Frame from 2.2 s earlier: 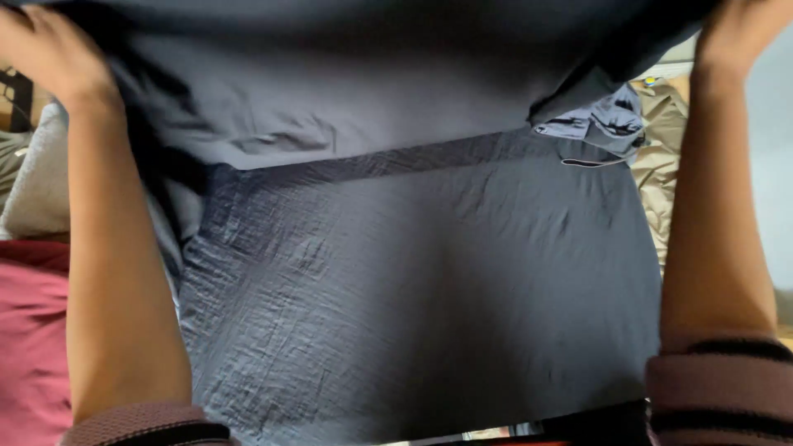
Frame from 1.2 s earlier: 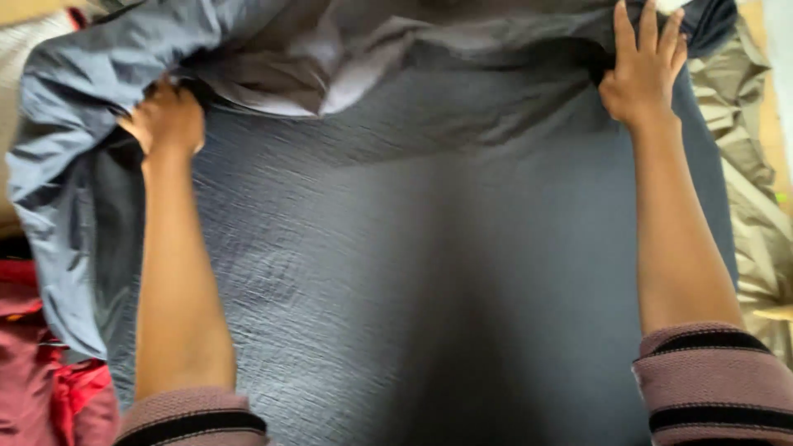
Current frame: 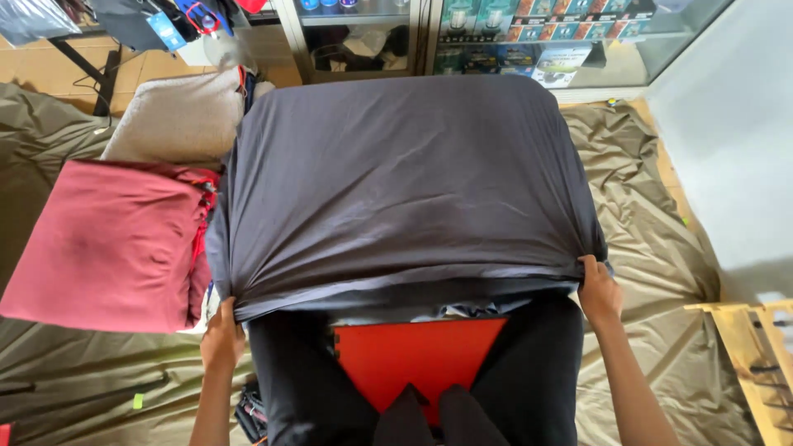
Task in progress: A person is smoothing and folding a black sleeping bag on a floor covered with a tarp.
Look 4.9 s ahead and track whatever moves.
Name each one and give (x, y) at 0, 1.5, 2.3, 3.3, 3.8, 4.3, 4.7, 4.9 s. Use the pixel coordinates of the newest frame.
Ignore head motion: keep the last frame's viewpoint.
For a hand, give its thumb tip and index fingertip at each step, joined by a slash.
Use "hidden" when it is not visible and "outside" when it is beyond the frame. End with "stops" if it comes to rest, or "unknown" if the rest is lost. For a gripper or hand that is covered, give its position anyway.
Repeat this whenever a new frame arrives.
black and grey sleeping bag: (403, 198) (413, 222) (415, 219) (418, 225) (417, 249) stops
left hand: (237, 328)/(232, 297) (321, 281)/(317, 263) (359, 272)/(357, 250) (237, 339)/(234, 343) (243, 384)/(236, 388) (373, 278)/(368, 258) (301, 273)/(285, 254) (262, 259)/(245, 245)
right hand: (589, 281)/(582, 261) (464, 271)/(469, 251) (472, 245)/(477, 226) (613, 298)/(615, 314) (600, 351)/(614, 351) (412, 275)/(414, 254) (500, 255)/(509, 237) (550, 234)/(563, 222)

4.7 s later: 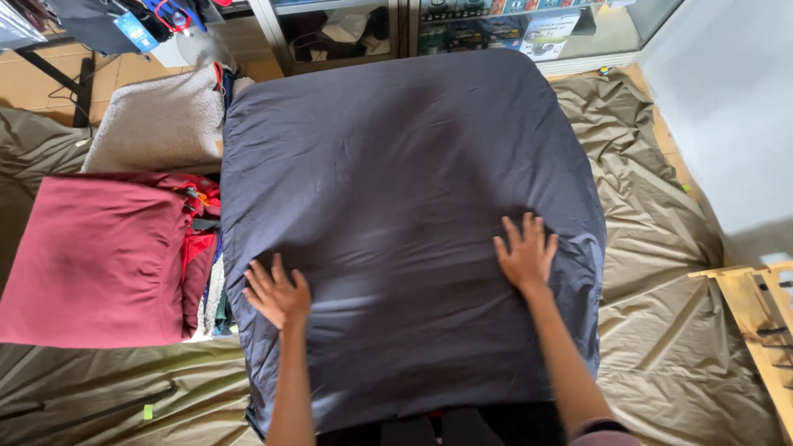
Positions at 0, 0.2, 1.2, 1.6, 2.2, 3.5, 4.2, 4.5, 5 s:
black and grey sleeping bag: (409, 235) (407, 238) (425, 223) (430, 249) (411, 239) (412, 237) (417, 227) (418, 226) (409, 240)
left hand: (295, 272)/(277, 254) (254, 261)/(234, 248) (209, 235)/(207, 234) (153, 267)/(160, 276) (236, 343)/(233, 346) (306, 275)/(300, 258) (389, 253)/(381, 228) (390, 255)/(382, 230) (283, 267)/(268, 251)
right hand: (497, 237)/(505, 217) (547, 211)/(560, 197) (613, 163)/(612, 175) (729, 212)/(714, 203) (617, 287)/(626, 293) (553, 238)/(565, 223) (426, 208)/(430, 183) (521, 187)/(536, 170) (582, 210)/(587, 223)

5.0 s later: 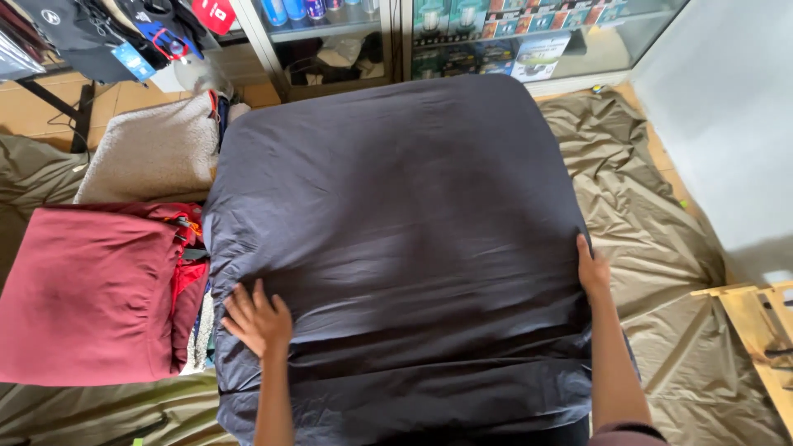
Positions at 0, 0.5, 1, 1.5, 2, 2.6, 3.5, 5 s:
black and grey sleeping bag: (403, 266) (409, 280) (408, 291) (402, 318) (406, 312) (412, 306) (411, 299) (407, 323)
left hand: (274, 297)/(258, 282) (229, 326)/(227, 333) (183, 312)/(179, 310) (128, 408)/(129, 434) (286, 336)/(280, 325) (300, 335)/(286, 316) (301, 305)/(283, 288) (159, 346)/(166, 351)
right hand: (579, 233)/(585, 246) (577, 249)/(598, 263) (623, 234)/(626, 234) (698, 335)/(706, 343) (494, 294)/(501, 288) (484, 311)/(494, 287) (502, 270)/(509, 251) (629, 239)/(648, 272)

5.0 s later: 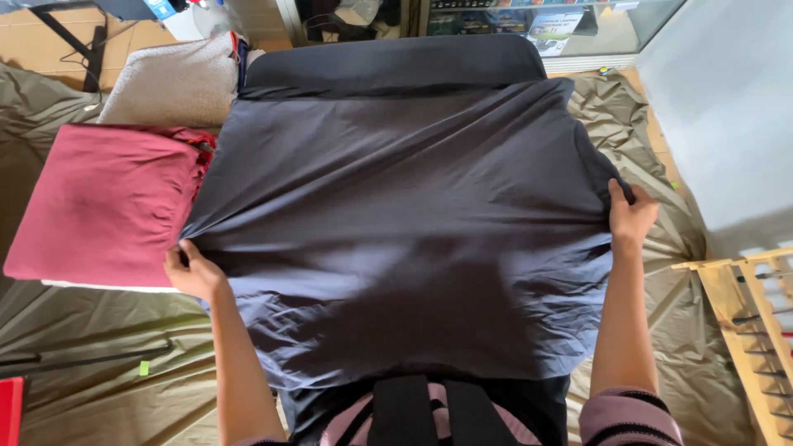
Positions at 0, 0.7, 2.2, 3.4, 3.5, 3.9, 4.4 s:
black and grey sleeping bag: (409, 242) (411, 256) (418, 255) (413, 248) (408, 247) (405, 219) (388, 131)
left hand: (181, 243)/(187, 249) (211, 310)/(194, 306) (375, 196)/(371, 175) (241, 158)/(245, 144) (235, 159)/(241, 145) (214, 139)/(212, 132) (192, 21)/(195, 18)
right hand: (615, 180)/(628, 208) (609, 265)/(633, 257) (412, 188)/(417, 163) (569, 133)/(573, 146) (565, 139)/(568, 143) (579, 126)/(591, 125) (563, 11)/(566, 12)

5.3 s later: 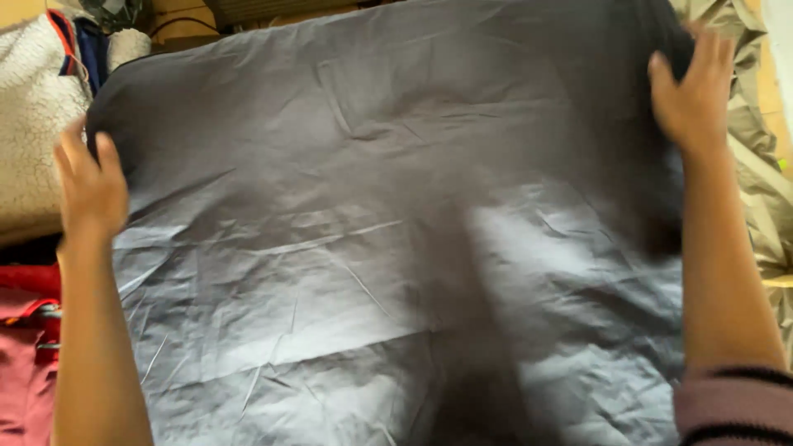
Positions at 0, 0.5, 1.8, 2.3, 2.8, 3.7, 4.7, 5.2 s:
black and grey sleeping bag: (396, 235) (439, 313) outside (421, 416) outside outside outside (418, 320)
left hand: (107, 142)/(86, 122) (163, 428)/(145, 412) outside outside outside outside outside (7, 304)/(12, 279)
right hand: (658, 58)/(684, 31) (703, 353)/(742, 318) outside (631, 421)/(672, 369) outside outside outside (637, 218)/(658, 172)

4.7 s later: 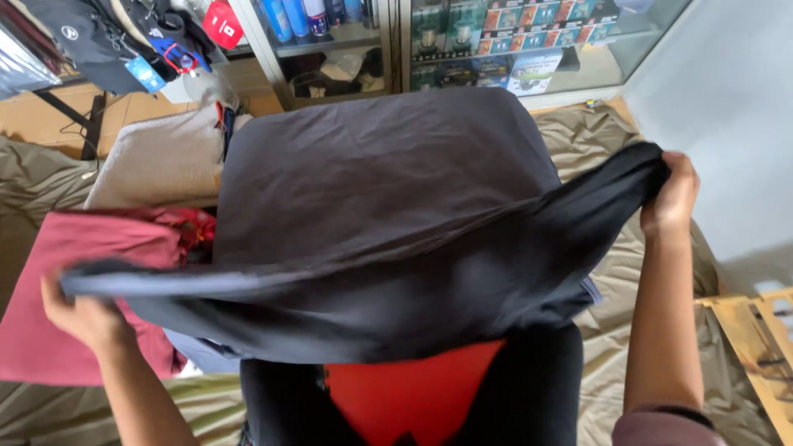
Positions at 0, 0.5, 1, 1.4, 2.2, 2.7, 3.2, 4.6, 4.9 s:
black and grey sleeping bag: (384, 242) (380, 227) (368, 178) (383, 179) (378, 191) (381, 205) (382, 197) (391, 220) (396, 252)
left hand: (80, 276)/(85, 274) (188, 184)/(192, 175) (148, 143)/(147, 146) (268, 149)/(261, 139) (224, 295)/(207, 286) (237, 270)/(233, 257) (218, 255)/(222, 253) (203, 325)/(200, 326) (198, 377)/(193, 384)
right hand: (667, 156)/(665, 160) (510, 189)/(521, 168) (556, 62)/(556, 70) (475, 109)/(488, 95) (555, 252)/(572, 252) (641, 230)/(637, 243) (592, 243)/(590, 258) (584, 280)/(595, 305) (610, 341)/(632, 360)

